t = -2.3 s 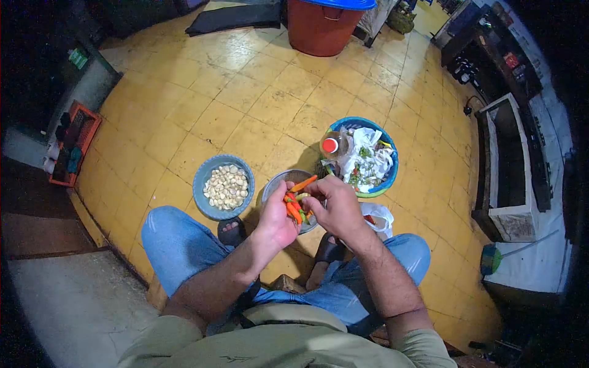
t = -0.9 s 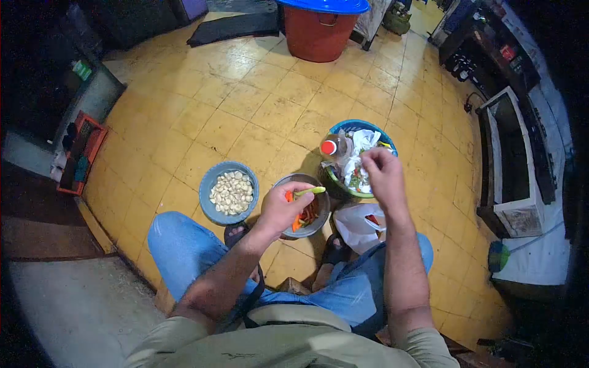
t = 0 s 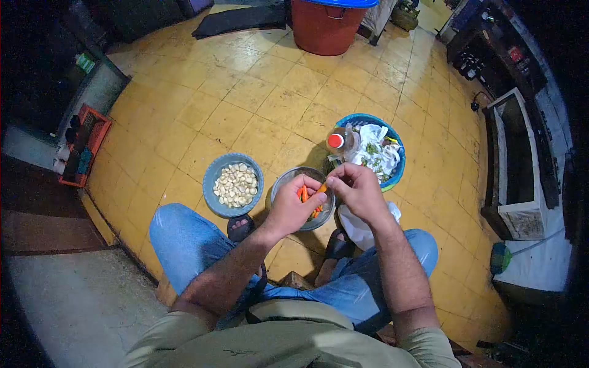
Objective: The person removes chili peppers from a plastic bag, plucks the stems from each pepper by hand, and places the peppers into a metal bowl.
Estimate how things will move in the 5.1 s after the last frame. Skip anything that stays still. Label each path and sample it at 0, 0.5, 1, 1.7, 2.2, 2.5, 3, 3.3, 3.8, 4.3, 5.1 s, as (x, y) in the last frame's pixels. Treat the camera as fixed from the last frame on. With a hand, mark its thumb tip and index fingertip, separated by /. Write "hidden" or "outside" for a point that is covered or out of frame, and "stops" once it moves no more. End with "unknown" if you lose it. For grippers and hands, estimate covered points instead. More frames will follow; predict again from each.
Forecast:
handful of red and green chilies: (305, 196) (304, 199) (307, 197) (293, 187) (302, 193) (305, 199) (307, 198) (305, 196) (300, 191) (309, 199) (309, 198)
left hand: (324, 197)/(318, 189) (319, 207)/(319, 197) (326, 211)/(311, 166) (315, 182)/(312, 179) (317, 192)/(316, 185) (317, 203)/(317, 196) (319, 209)/(311, 167) (323, 205)/(318, 175) (317, 188)/(313, 185) (319, 201)/(317, 193) (328, 215)/(306, 157)
right hand: (329, 180)/(332, 183) (354, 167)/(355, 169) (321, 198)/(315, 185) (322, 187)/(325, 190) (331, 187)/(336, 185) (345, 186)/(345, 183) (325, 193)/(322, 179) (333, 175)/(334, 172) (323, 180)/(325, 178) (327, 188)/(330, 189) (309, 200)/(312, 194)

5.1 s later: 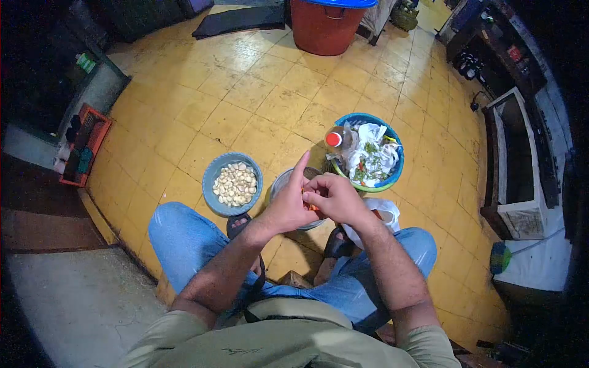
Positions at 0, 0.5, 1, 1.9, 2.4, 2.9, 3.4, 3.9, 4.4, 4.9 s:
handful of red and green chilies: (306, 196) (308, 201) (309, 205) (300, 188) (298, 192) (289, 196) (281, 188) (291, 186) (297, 188) (301, 191)
left hand: (326, 213)/(304, 155) (324, 210)/(307, 155) (324, 211)/(304, 154) (314, 185)/(311, 182) (314, 192)/(306, 190) (272, 161)/(293, 163) (264, 158)/(281, 155) (311, 179)/(311, 174) (313, 187)/(307, 182) (316, 192)/(310, 170)
right hand: (307, 198)/(310, 192) (306, 193)/(308, 193) (304, 196)/(307, 195) (324, 176)/(325, 175) (356, 155)/(356, 151) (315, 194)/(321, 191) (304, 188)/(308, 189) (308, 189)/(312, 190) (323, 178)/(329, 179) (374, 150)/(374, 145)

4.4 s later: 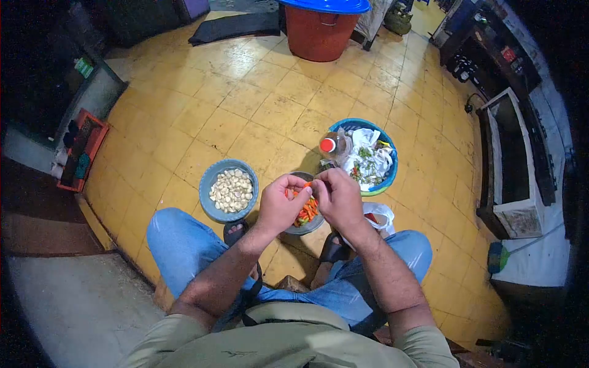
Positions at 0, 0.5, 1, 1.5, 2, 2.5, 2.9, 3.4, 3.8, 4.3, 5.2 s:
white plastic bag: (378, 219) (378, 219) (378, 219) (378, 219) (378, 219) (378, 219) (378, 219) (378, 219) (378, 219) (378, 219) (399, 229)
handful of red and green chilies: (292, 193) (296, 196) (292, 208) (295, 198) (297, 195) (292, 204) hidden hidden hidden hidden hidden
pale green chili pepper: hidden hidden hidden (297, 205) (294, 205) (292, 205) (289, 186) (300, 196) (295, 197) hidden hidden
left hand: (308, 191)/(302, 188) (311, 197)/(305, 175) (272, 165)/(291, 165) (268, 168)/(293, 167) (311, 197)/(308, 191) (285, 170)/(300, 169) (273, 166)/(282, 159) (304, 199)/(304, 194) (302, 201)/(300, 197) (304, 201)/(302, 187) (381, 244)/(387, 227)
right hand: (317, 183)/(323, 184) (367, 155)/(367, 150) (300, 213)/(292, 196) (305, 196)/(307, 191) (319, 190)/(325, 189) (365, 157)/(366, 155) (294, 201)/(302, 202) (321, 212)/(322, 208) (330, 214)/(323, 208) (412, 159)/(413, 163) (417, 208)/(414, 207)

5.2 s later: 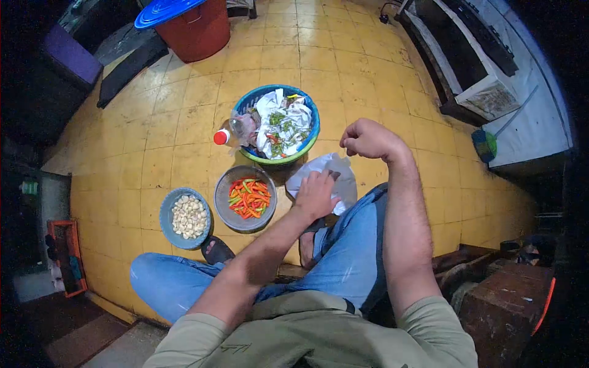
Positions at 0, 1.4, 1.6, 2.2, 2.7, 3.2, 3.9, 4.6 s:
white plastic bag: (326, 182) (319, 185) (318, 187) (317, 198) (323, 197) (314, 200) (309, 196) (309, 196)
handful of orange and yellow chilies: hidden hidden hidden hidden hidden (328, 183) (242, 203) (213, 210)
left hand: (337, 197)/(334, 177) (304, 178)/(303, 172) (307, 186)/(308, 178) (312, 209)/(312, 190) (302, 201)/(303, 184) (289, 189)/(289, 175) (219, 190)/(234, 175) (191, 194)/(200, 183)
right hand: (347, 145)/(345, 146) (325, 191)/(328, 186) (329, 195)/(332, 190) (307, 193)/(312, 188) (303, 186)/(308, 182) (325, 185)/(331, 183) (239, 199)/(232, 188) (219, 180)/(205, 168)

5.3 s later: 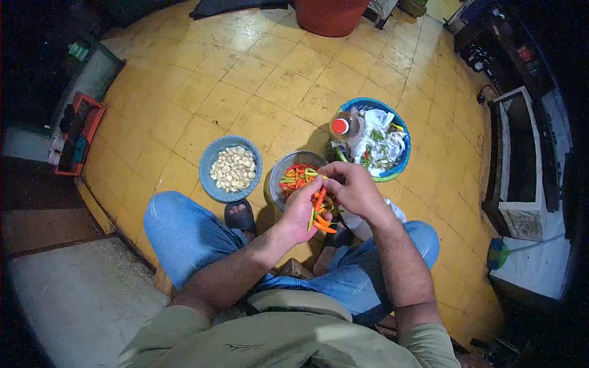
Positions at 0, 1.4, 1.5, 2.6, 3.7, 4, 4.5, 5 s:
handful of orange and yellow chilies: (319, 208) (308, 191) (308, 192) (310, 197) (317, 212) (308, 201) (307, 198) (308, 195)
yellow-green chili pepper: hidden (320, 157) (314, 165) (311, 169) hidden hidden hidden hidden
left hand: (317, 177)/(329, 183) (318, 171)/(318, 162) (316, 170)/(317, 161) (309, 168)/(315, 165) (339, 201)/(339, 199) (317, 174)/(320, 174) (304, 168)/(313, 166) (300, 159)/(313, 149)
right hand: (323, 183)/(323, 178) (336, 162)/(342, 162) (328, 169)/(337, 169) (367, 147)/(365, 148) (348, 183)/(355, 184) (395, 136)/(395, 131) (335, 173)/(332, 168) (330, 174)/(332, 172)

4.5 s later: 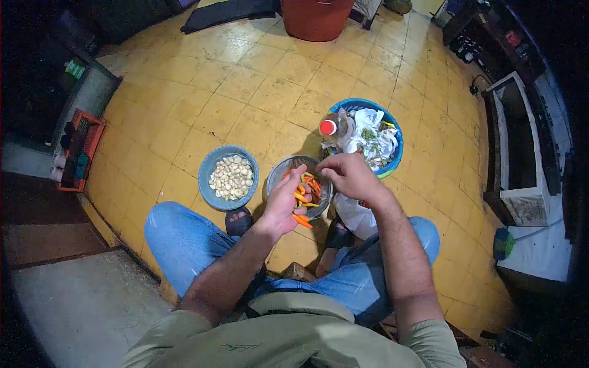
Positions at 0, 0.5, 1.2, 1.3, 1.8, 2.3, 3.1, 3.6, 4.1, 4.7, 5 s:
handful of orange and yellow chilies: (301, 200) (299, 196) (303, 189) (303, 192) (298, 196) (291, 192) (293, 189) (301, 194) (299, 192) (299, 194) (303, 197)
long red chili pepper: hidden hidden hidden hidden hidden (285, 183) (288, 182) (308, 178) (303, 173) stops
left hand: (295, 170)/(304, 169) (288, 161)/(302, 151) (320, 190)/(318, 183) (320, 187)/(319, 180) (294, 166)/(306, 166) (273, 156)/(295, 161) (271, 158)/(302, 160) (282, 161)/(319, 167) (315, 175)/(317, 166) (304, 169)/(307, 163) (299, 170)/(309, 167)
right hand: (326, 173)/(322, 169) (320, 174)/(322, 172) (340, 155)/(339, 158) (362, 138)/(362, 138) (307, 196)/(314, 192) (311, 176)/(316, 181) (314, 179)/(321, 173) (310, 173)/(312, 173) (316, 165)/(318, 165) (319, 164)/(325, 169) (320, 166)/(324, 169)

